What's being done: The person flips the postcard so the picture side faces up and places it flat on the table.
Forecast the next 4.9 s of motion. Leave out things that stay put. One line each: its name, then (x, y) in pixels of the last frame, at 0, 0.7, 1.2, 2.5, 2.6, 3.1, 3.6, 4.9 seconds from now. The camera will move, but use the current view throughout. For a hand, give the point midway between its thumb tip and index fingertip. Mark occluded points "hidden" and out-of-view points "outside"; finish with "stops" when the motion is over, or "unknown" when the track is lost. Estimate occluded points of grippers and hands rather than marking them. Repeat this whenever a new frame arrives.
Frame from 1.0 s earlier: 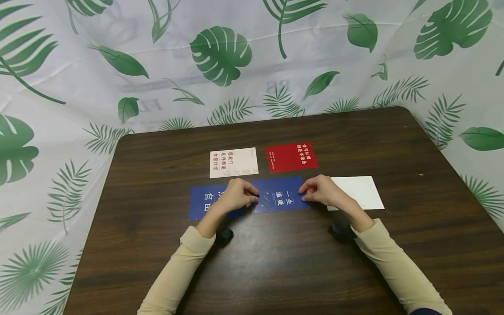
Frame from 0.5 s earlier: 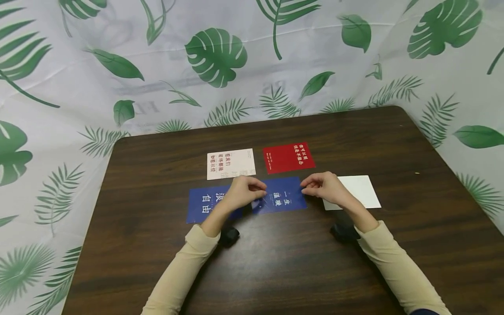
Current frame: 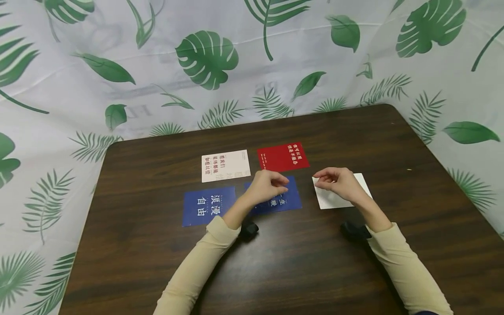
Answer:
red postcard with white back: (342, 191) (342, 191) (343, 191) (344, 189) (344, 188) (346, 174) (345, 182) (337, 187)
left hand: (290, 186) (319, 181) (321, 181) (320, 181) (321, 181) (326, 175) (318, 183) (320, 189)
right hand: (317, 181) (343, 173) (354, 176) (363, 181) (366, 179) (374, 169) (368, 180) (362, 184)

